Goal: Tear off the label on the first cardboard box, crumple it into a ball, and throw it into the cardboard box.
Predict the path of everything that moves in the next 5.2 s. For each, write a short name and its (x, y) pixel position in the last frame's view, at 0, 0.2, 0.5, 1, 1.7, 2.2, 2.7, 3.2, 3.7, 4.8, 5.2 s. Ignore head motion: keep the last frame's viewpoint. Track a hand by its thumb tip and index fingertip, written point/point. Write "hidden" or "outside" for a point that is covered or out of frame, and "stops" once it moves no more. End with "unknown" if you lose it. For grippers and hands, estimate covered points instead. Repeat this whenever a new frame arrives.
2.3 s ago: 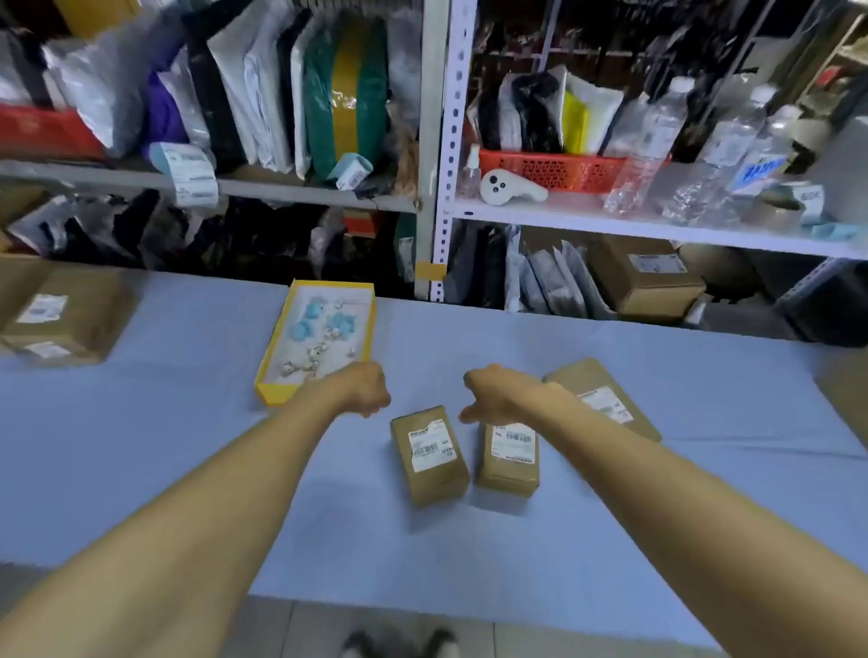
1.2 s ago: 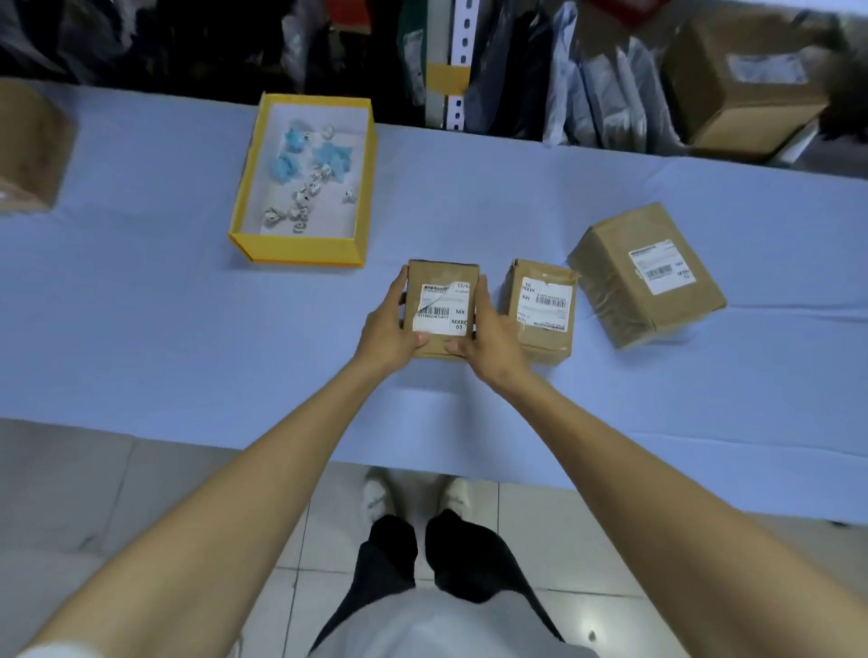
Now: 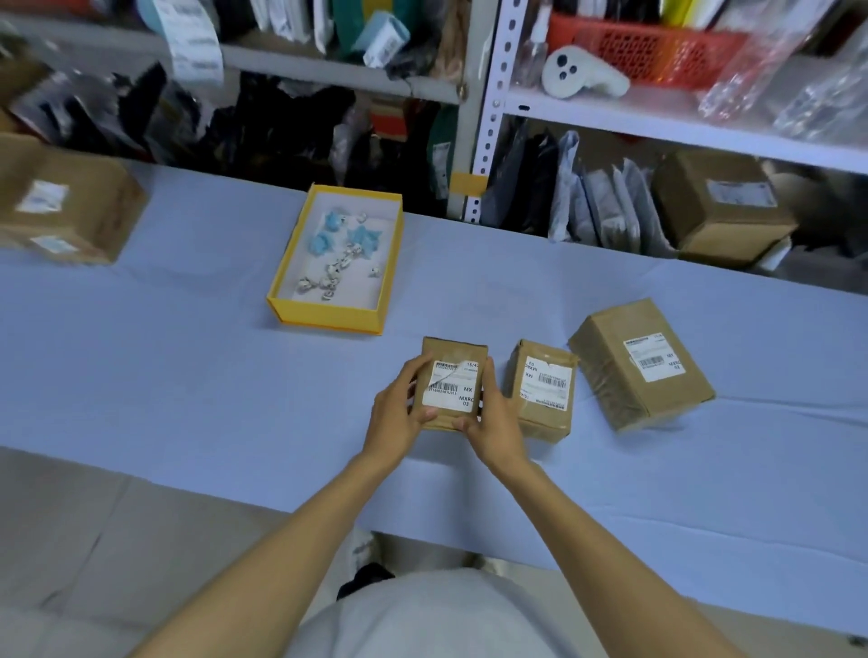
left hand: (432, 416)/(433, 357) (434, 416)/(436, 364) (434, 414)/(442, 364) (436, 365)/(434, 366) (428, 375)/(427, 355) (441, 373)/(437, 361) (432, 360)/(429, 363) (433, 383)/(433, 354) (437, 364)/(431, 366) (430, 365)/(427, 370) (439, 379)/(435, 354)

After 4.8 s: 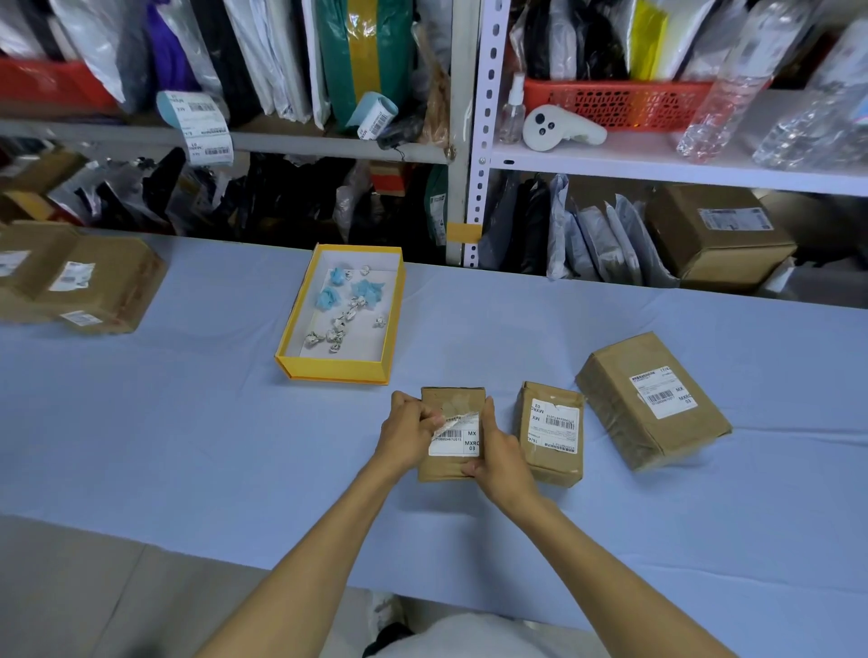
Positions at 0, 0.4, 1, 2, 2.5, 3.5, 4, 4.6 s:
left hand: (435, 414)/(433, 420) (444, 429)/(439, 404) (444, 409)/(441, 410) (449, 414)/(444, 408) (445, 414)/(438, 417) stops

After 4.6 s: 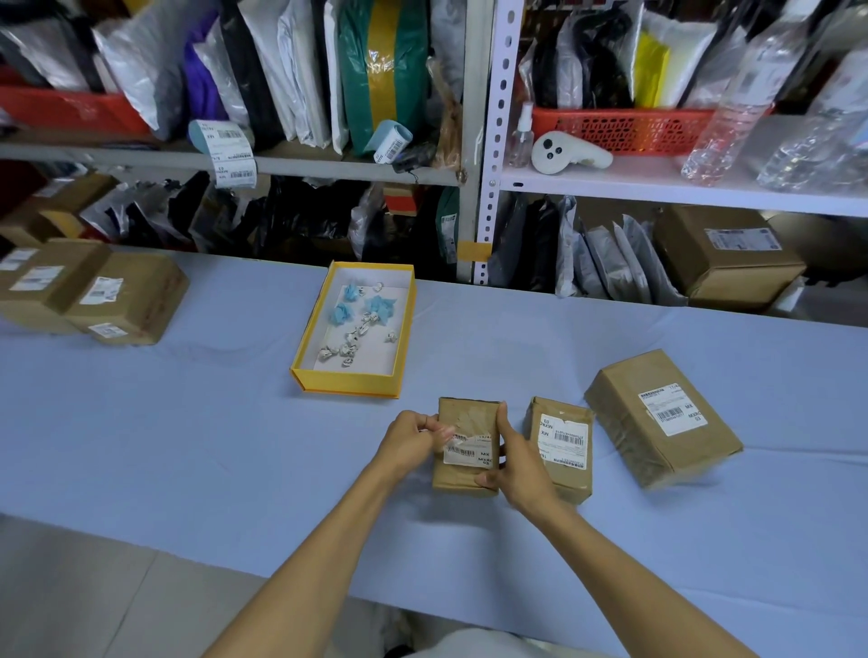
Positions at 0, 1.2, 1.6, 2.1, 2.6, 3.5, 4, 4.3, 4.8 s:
small brown cardboard box: (467, 445) (466, 447) (468, 447) (467, 441) (470, 443) (485, 456) stops
white shipping label: (467, 450) (435, 392) (430, 396) (426, 399) (433, 397) (475, 376) (507, 379) (497, 375) (494, 375)
left hand: (451, 428)/(448, 439) (445, 455)/(426, 389) (443, 460)/(423, 394) (441, 459)/(423, 400) (443, 459)/(429, 399) (470, 396)/(467, 390) (505, 382)/(497, 375) (491, 378)/(484, 367) (489, 367)/(496, 368)
right hand: (478, 473)/(504, 403) (476, 441)/(493, 414) (448, 435)/(497, 405) (463, 435)/(485, 400) (485, 419)/(494, 416) (491, 371)/(482, 362) (522, 378)/(521, 380) (519, 368)/(502, 374) (501, 376)/(496, 376)

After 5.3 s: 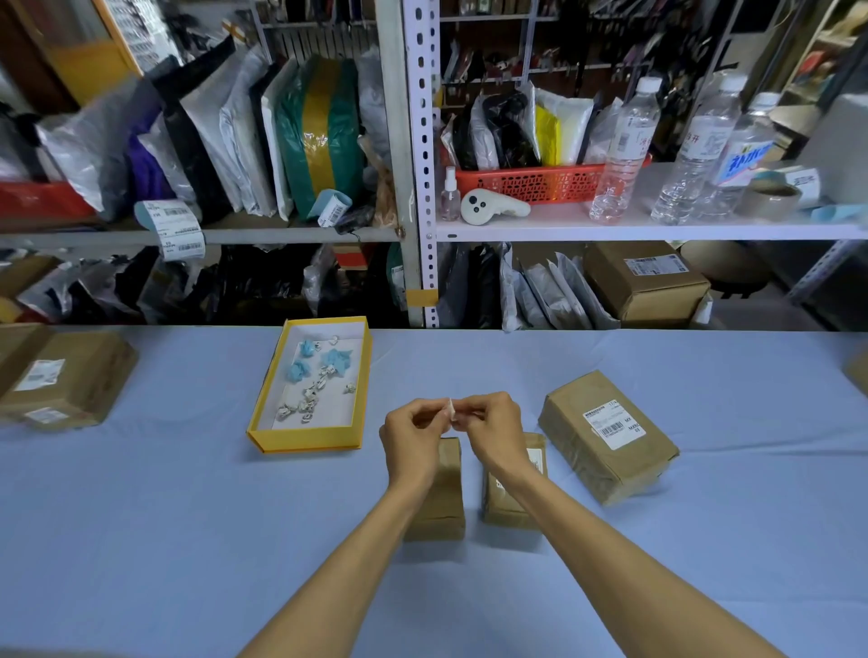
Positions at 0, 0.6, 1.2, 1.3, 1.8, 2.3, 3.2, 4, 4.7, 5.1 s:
white shipping label: (450, 410) (468, 406) (450, 397) (447, 397) (442, 399) (462, 392) (681, 433) outside outside outside
left hand: (448, 409)/(450, 403) (469, 412)/(461, 397) (449, 396)/(446, 395) (445, 396)/(443, 395) (441, 396)/(438, 395) (449, 391)/(459, 381) (678, 436)/(675, 428) outside outside outside
right hand: (458, 415)/(444, 407) (465, 407)/(469, 403) (454, 392)/(448, 391) (454, 393)/(448, 389) (447, 400)/(439, 397) (465, 389)/(465, 388) (682, 437)/(686, 434) outside outside outside

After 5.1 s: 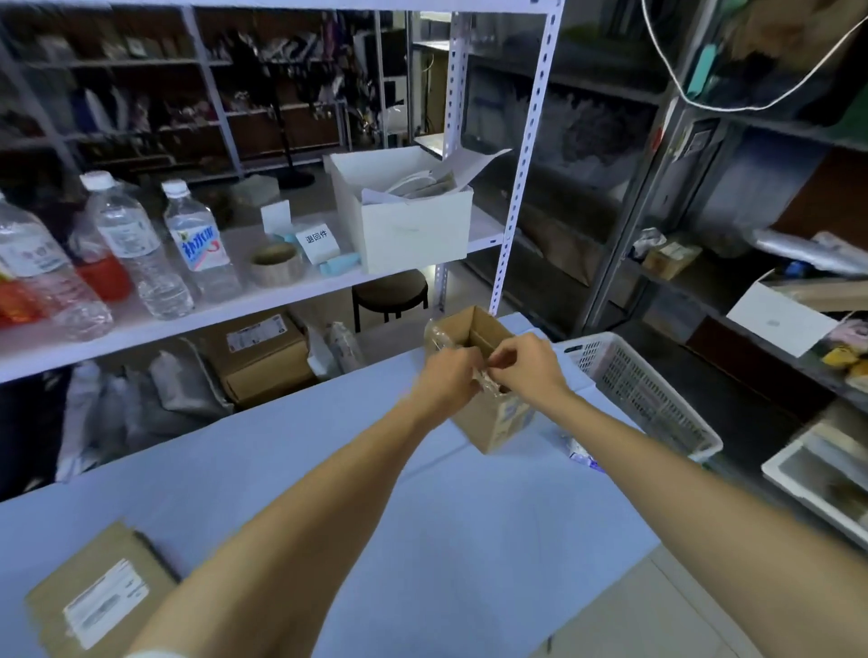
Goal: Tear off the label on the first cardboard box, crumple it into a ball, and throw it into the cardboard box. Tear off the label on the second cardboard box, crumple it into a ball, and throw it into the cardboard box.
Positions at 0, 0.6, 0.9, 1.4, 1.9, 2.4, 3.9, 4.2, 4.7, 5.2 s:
left hand: (473, 380)/(482, 372) (459, 342)/(467, 334) (398, 362)/(402, 348) (119, 529)/(129, 512) outside outside outside outside outside outside
right hand: (490, 372)/(487, 370) (514, 328)/(502, 340) (449, 338)/(457, 348) (206, 465)/(224, 448) outside outside outside outside outside outside

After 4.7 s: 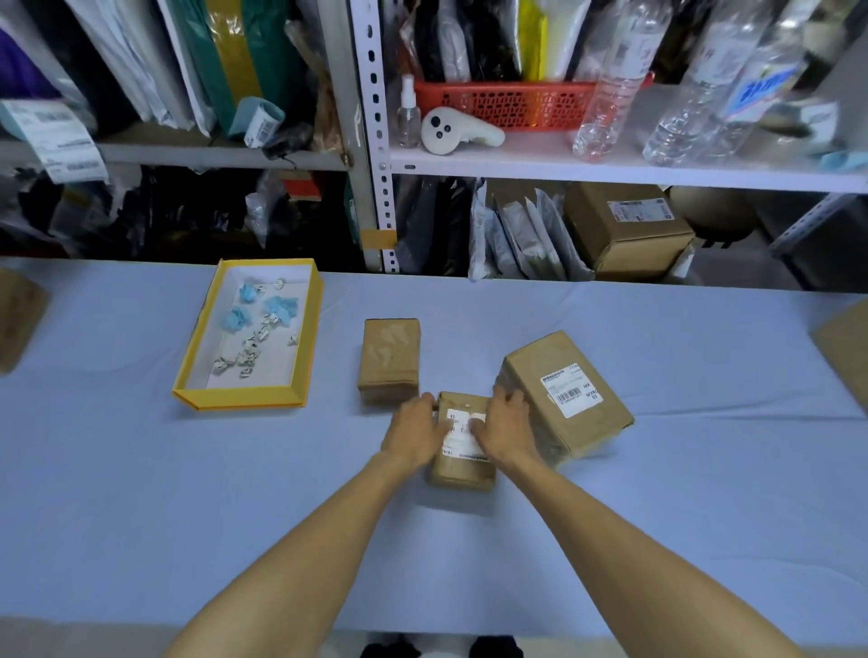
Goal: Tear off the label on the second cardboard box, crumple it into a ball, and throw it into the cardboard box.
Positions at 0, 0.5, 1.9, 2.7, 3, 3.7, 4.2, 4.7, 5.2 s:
small cardboard box with white label: (464, 440) (473, 450) (482, 458) stops
left hand: (449, 419)/(435, 406) (462, 458)/(446, 429) (465, 478)/(466, 436) (466, 475)/(465, 437) (464, 477)/(464, 439) (460, 440)/(463, 441) (470, 434)/(470, 438) (470, 447)/(467, 439) (468, 438)/(463, 430)
right hand: (475, 419)/(496, 391) (486, 466)/(500, 397) (497, 497)/(510, 409) stops

